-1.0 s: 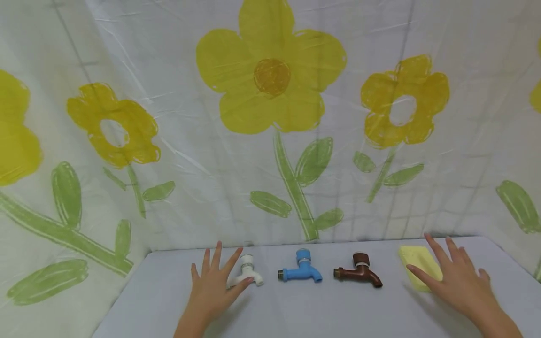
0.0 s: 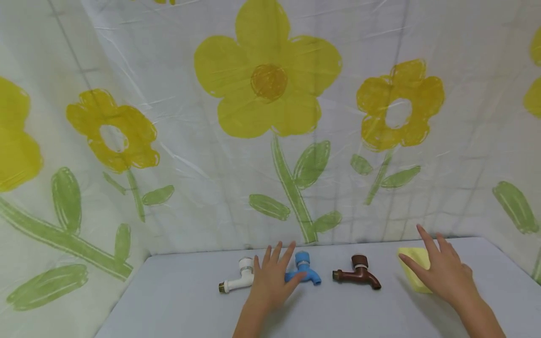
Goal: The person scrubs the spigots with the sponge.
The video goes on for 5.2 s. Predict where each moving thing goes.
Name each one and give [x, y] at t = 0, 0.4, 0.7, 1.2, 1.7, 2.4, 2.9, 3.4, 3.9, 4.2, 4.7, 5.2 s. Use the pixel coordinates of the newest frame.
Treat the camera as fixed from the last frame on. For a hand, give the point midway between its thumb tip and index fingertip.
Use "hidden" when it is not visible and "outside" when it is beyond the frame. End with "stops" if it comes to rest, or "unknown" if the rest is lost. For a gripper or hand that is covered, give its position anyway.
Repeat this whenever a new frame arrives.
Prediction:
brown spigot: [359, 275] [359, 275] [359, 275] [359, 275] [359, 275] [360, 274] [361, 273] [360, 268] [342, 259] [335, 257] stops
yellow sponge: [415, 267] [415, 267] [415, 267] [415, 267] [415, 267] [415, 267] [414, 267] [410, 265] [404, 257] [392, 254] [368, 258] [359, 263]
left hand: [296, 257] [315, 254] [331, 257] [342, 265] [340, 273] [343, 271] [345, 272] [343, 264] [324, 258] [315, 256] [311, 261] [310, 260]
right hand: [407, 237] [404, 238] [406, 238] [411, 244] [413, 256] [412, 257] [411, 258] [408, 253] [400, 246] [386, 245] [362, 251] [352, 256]

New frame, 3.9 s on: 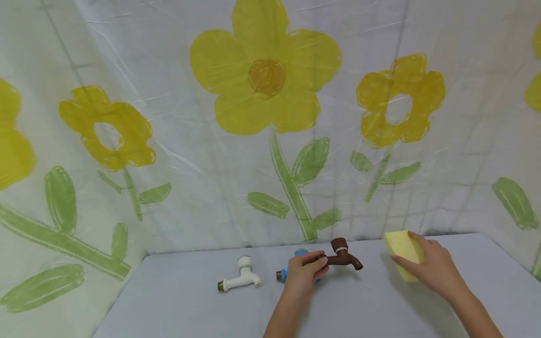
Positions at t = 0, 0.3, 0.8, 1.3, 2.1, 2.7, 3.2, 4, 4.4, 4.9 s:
brown spigot: [341, 257] [334, 255] [332, 258] [332, 255] [329, 254] [328, 253] [326, 252] [325, 245] [327, 242] [321, 257]
yellow sponge: [404, 254] [392, 253] [368, 257] [359, 261] [355, 263] [355, 262] [347, 265] [342, 267] [340, 269] [342, 272]
left hand: [323, 256] [314, 255] [311, 259] [310, 259] [307, 256] [307, 256] [311, 258] [313, 259] [314, 258] [313, 254]
right hand: [400, 243] [386, 243] [361, 249] [351, 254] [346, 258] [345, 257] [339, 262] [335, 263] [334, 263] [337, 259]

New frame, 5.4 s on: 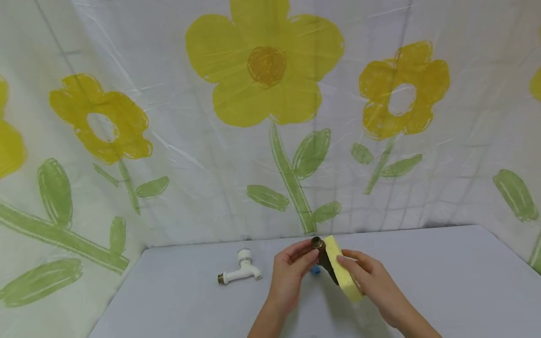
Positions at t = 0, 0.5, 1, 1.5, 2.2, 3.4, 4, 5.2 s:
brown spigot: [324, 258] [321, 262] [320, 262] [326, 267] [326, 265] [319, 260] [316, 253] [312, 255]
yellow sponge: [342, 268] [339, 270] [341, 268] [343, 263] [345, 261] [351, 256] [357, 253] [357, 252]
left hand: [314, 246] [314, 249] [314, 247] [321, 251] [320, 247] [323, 256] [308, 244] [309, 243]
right hand: [336, 254] [333, 256] [336, 252] [340, 250] [342, 248] [349, 244] [355, 239] [354, 239]

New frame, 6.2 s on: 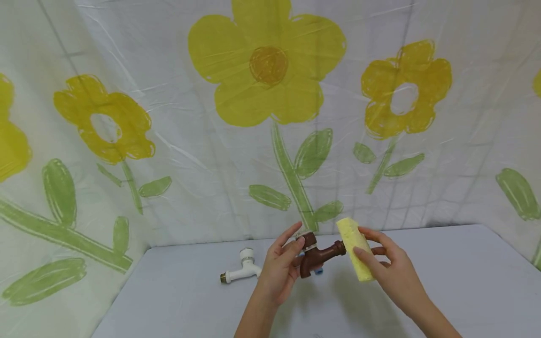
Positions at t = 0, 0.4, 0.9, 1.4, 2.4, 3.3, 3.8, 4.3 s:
brown spigot: [314, 256] [312, 255] [309, 254] [308, 254] [305, 250] [310, 252] [311, 252] [317, 251]
yellow sponge: [356, 250] [355, 252] [348, 254] [342, 258] [333, 266] [340, 262] [342, 259] [349, 255]
right hand: [351, 237] [347, 244] [340, 251] [334, 257] [323, 265] [332, 262] [335, 259] [341, 253]

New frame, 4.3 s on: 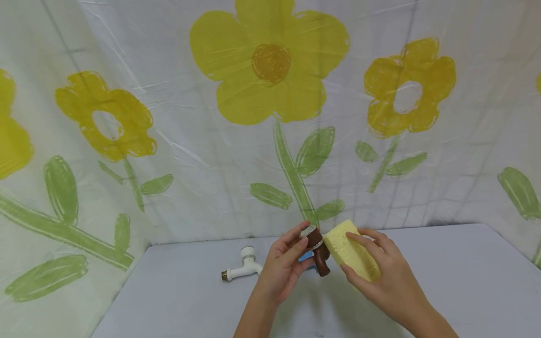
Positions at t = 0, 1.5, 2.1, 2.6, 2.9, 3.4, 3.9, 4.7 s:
brown spigot: [319, 250] [314, 243] [314, 244] [311, 244] [307, 243] [323, 251] [328, 254] [322, 247]
yellow sponge: [351, 253] [348, 262] [346, 264] [346, 261] [342, 261] [350, 251] [354, 247] [344, 255]
left hand: [306, 230] [307, 236] [308, 238] [302, 234] [299, 229] [313, 236] [316, 238] [308, 233]
right hand: [343, 252] [338, 264] [339, 266] [333, 263] [333, 260] [347, 247] [351, 241] [340, 252]

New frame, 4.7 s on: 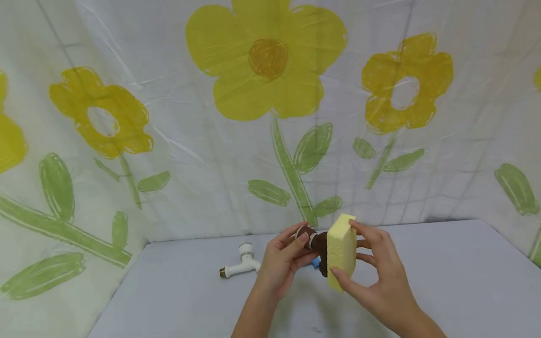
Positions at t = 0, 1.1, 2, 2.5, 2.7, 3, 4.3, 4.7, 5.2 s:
brown spigot: [320, 243] [309, 234] [308, 232] [300, 226] [306, 228] [299, 225] [286, 223] [290, 233] [306, 252]
yellow sponge: [341, 252] [333, 260] [331, 260] [334, 264] [334, 258] [333, 264] [329, 268] [330, 262] [336, 253]
left hand: [306, 229] [296, 224] [295, 222] [282, 216] [288, 218] [281, 216] [268, 212] [277, 217] [301, 226]
right hand: [337, 248] [328, 253] [326, 253] [324, 257] [328, 255] [323, 258] [319, 264] [323, 259] [333, 251]

